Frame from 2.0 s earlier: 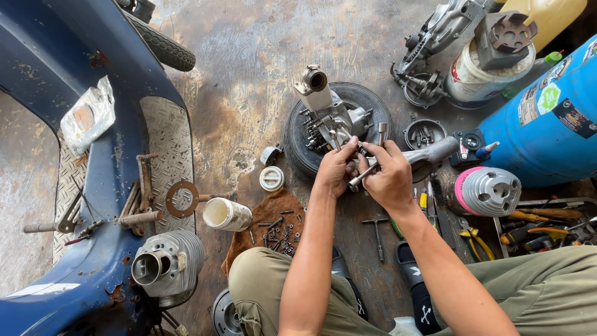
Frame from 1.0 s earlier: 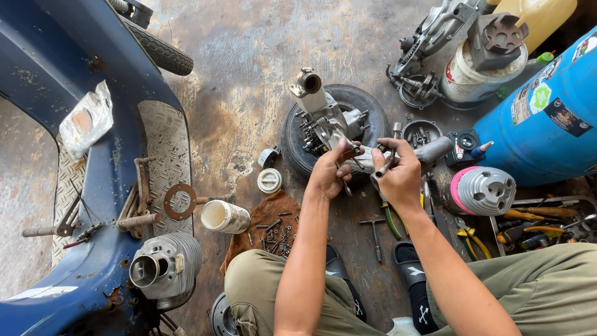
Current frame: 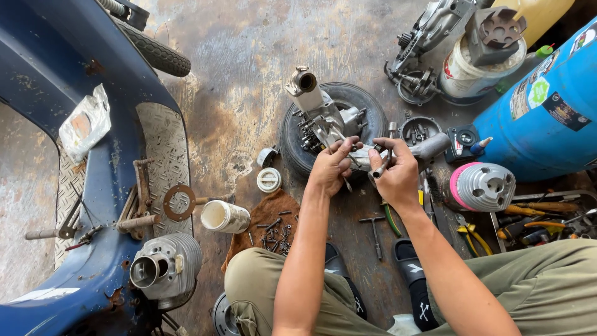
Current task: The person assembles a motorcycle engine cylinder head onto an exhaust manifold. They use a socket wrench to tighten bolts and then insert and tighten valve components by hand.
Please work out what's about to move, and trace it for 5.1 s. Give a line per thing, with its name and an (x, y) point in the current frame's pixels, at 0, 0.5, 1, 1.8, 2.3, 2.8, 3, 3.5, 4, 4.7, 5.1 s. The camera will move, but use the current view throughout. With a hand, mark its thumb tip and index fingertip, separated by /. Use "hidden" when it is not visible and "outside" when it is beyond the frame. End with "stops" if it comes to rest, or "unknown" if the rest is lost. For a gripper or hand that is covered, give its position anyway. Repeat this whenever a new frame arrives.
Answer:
Y-shaped socket wrench: (388, 159) (384, 155) (377, 158) (373, 160) (379, 163) (382, 162) (379, 160) (378, 159) (378, 161) stops
right hand: (373, 152)/(376, 143) (375, 159)/(369, 145) (363, 163)/(362, 153) (360, 159)/(356, 152) (363, 158)/(358, 153) (366, 156)/(362, 153) (362, 157)/(362, 151) (362, 156)/(365, 148) (361, 158)/(365, 152) (362, 157)/(362, 153) (360, 157)/(360, 152)

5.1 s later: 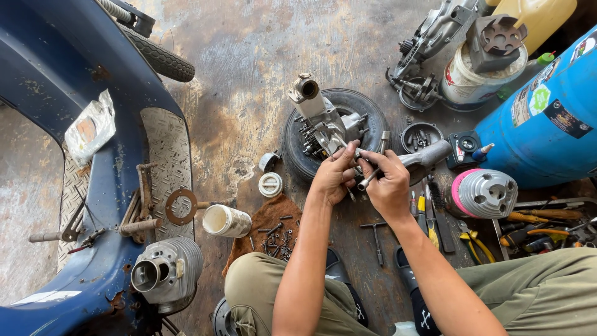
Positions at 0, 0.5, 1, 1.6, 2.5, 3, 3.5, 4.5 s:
Y-shaped socket wrench: (379, 168) (381, 167) (372, 167) stops
right hand: (360, 159)/(360, 155) (362, 159)/(361, 156) (349, 156)/(361, 167) (350, 162)/(358, 161) (342, 164)/(360, 158) (348, 164)/(358, 159) stops

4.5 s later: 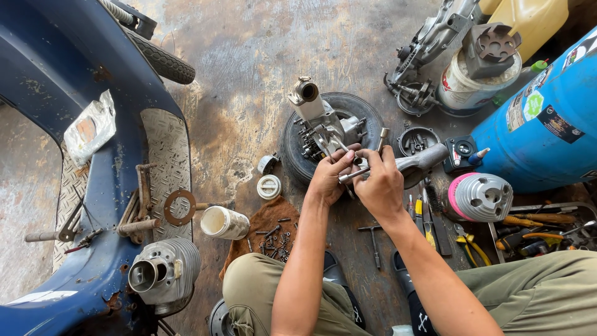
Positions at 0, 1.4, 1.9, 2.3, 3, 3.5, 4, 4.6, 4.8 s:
Y-shaped socket wrench: (371, 167) (358, 228) (324, 230) (322, 224) (320, 217) (325, 220) (347, 213) (348, 236) (348, 236)
steel combination wrench: (338, 168) (286, 175) (239, 168) (232, 156) (234, 153) (234, 152) (240, 155) (291, 165) (332, 195)
left hand: (354, 151)/(357, 143) (285, 152)/(294, 152) (250, 157)/(257, 155) (249, 152)/(256, 148) (251, 153)/(256, 149) (250, 151)/(257, 148) (254, 153)/(261, 152) (296, 157)/(300, 154) (304, 157)/(318, 156)
right hand: (355, 164)/(358, 156) (351, 232)/(354, 225) (323, 229)/(318, 222) (325, 222)/(315, 212) (322, 223)/(316, 214) (320, 223)/(322, 220) (345, 217)/(346, 210) (332, 222)/(334, 224) (343, 204)/(344, 198)

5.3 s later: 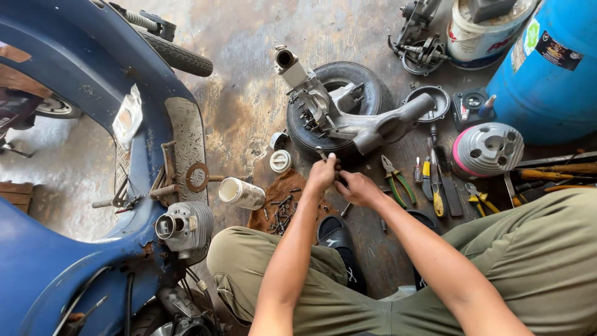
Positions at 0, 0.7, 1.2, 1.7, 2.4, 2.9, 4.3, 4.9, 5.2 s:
steel combination wrench: (326, 160) (365, 207) stops
left hand: (334, 155)/(338, 162) (332, 171)/(325, 168) (332, 164)/(324, 161) (316, 151)/(314, 146) (308, 142)/(311, 144) (309, 144)/(310, 143) (312, 146)/(309, 139) (306, 140)/(306, 136) (270, 108)/(281, 112)
right hand: (335, 183)/(341, 184) (376, 216)/(376, 212) (363, 204)/(369, 201) (350, 172)/(360, 186) (363, 141)/(364, 135) (351, 148)/(350, 139) (345, 148)/(346, 145) (345, 149)/(346, 141) (352, 151)/(353, 128)

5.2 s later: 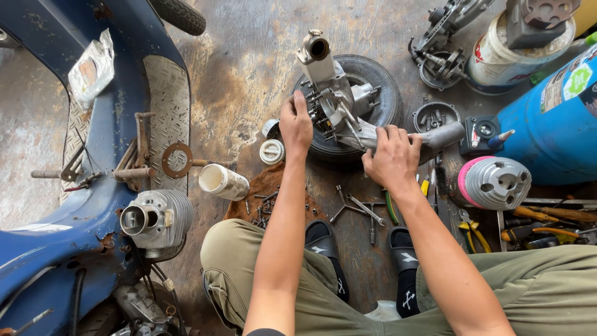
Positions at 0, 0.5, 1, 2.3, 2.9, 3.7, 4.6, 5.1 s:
silver engine crankcase with tubular arm: (343, 110) (339, 108) (335, 96) (341, 107) (343, 99) (347, 111) (339, 104) (339, 104)
left hand: (297, 91)/(304, 97) (328, 76)/(316, 90) (312, 56)/(289, 73) (345, 81)/(336, 75) (344, 86)/(340, 79) (348, 100)/(332, 80) (307, 112)/(311, 111) (324, 116)/(325, 115)
right hand: (372, 152)/(379, 129) (356, 159)/(375, 136) (354, 146)/(371, 143) (343, 158)/(359, 146) (336, 152)/(351, 133) (342, 162)/(360, 148) (383, 120)/(380, 117) (349, 135)/(347, 118)

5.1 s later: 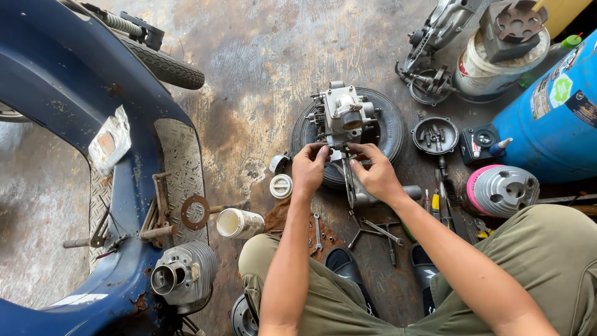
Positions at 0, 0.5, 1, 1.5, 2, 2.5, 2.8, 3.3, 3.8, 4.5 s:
left hand: (325, 147)/(327, 146) (323, 144)/(325, 148) (324, 145)/(326, 149) (323, 141)/(327, 156) (325, 147)/(326, 148) (320, 147)/(324, 148) (322, 143)/(322, 156) (327, 149)/(326, 156) (322, 147)/(323, 164) (320, 145)/(321, 163)
right hand: (353, 164)/(348, 147) (349, 168)/(347, 144) (349, 170)/(346, 145) (349, 170)/(346, 146) (348, 170)/(345, 146) (349, 170)/(346, 145) (349, 170)/(345, 146) stops

